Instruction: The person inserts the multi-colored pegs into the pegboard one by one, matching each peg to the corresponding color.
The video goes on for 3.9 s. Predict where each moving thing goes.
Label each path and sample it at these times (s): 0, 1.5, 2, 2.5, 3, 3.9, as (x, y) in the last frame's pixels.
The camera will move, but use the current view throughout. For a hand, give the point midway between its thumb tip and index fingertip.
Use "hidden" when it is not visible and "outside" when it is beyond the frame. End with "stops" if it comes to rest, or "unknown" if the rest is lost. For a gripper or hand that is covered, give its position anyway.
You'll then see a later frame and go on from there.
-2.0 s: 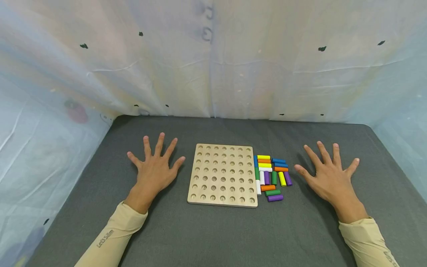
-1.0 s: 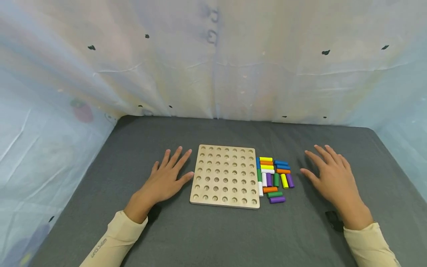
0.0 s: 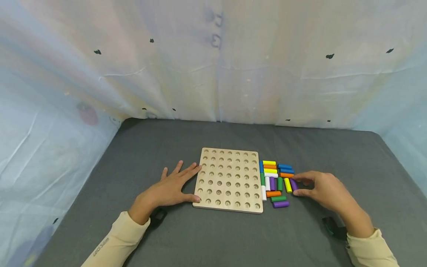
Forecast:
purple peg: (294, 185) (296, 184) (297, 184) (295, 178) (287, 171) (252, 156)
right hand: (291, 188) (293, 188) (292, 187) (291, 181) (282, 174) (250, 159)

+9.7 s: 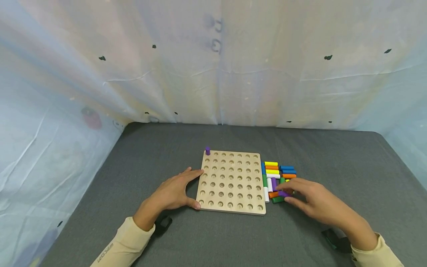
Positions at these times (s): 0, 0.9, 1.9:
purple peg: (284, 194) (285, 192) (259, 166)
right hand: (280, 197) (281, 195) (256, 168)

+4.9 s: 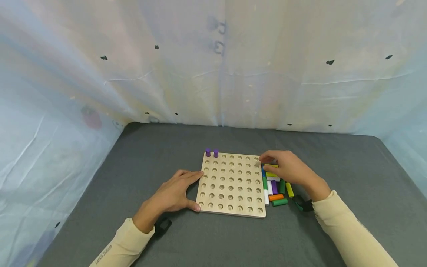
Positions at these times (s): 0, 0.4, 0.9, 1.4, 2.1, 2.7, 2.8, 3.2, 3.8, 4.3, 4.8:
purple peg: (274, 188) (274, 188) (274, 188) (274, 187) (277, 187) (278, 186) (278, 187) (278, 186) (279, 180) (282, 179) (278, 177)

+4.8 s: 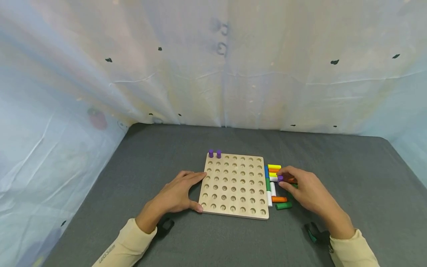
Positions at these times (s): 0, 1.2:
purple peg: (281, 178) (241, 156)
right hand: (276, 181) (238, 157)

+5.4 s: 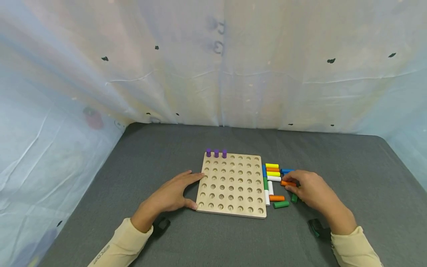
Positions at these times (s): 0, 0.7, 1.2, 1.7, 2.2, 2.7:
orange peg: (288, 184) (286, 179) (286, 177) (285, 178) (273, 166) (248, 160)
right hand: (281, 187) (283, 181) (283, 179) (282, 181) (269, 170) (245, 164)

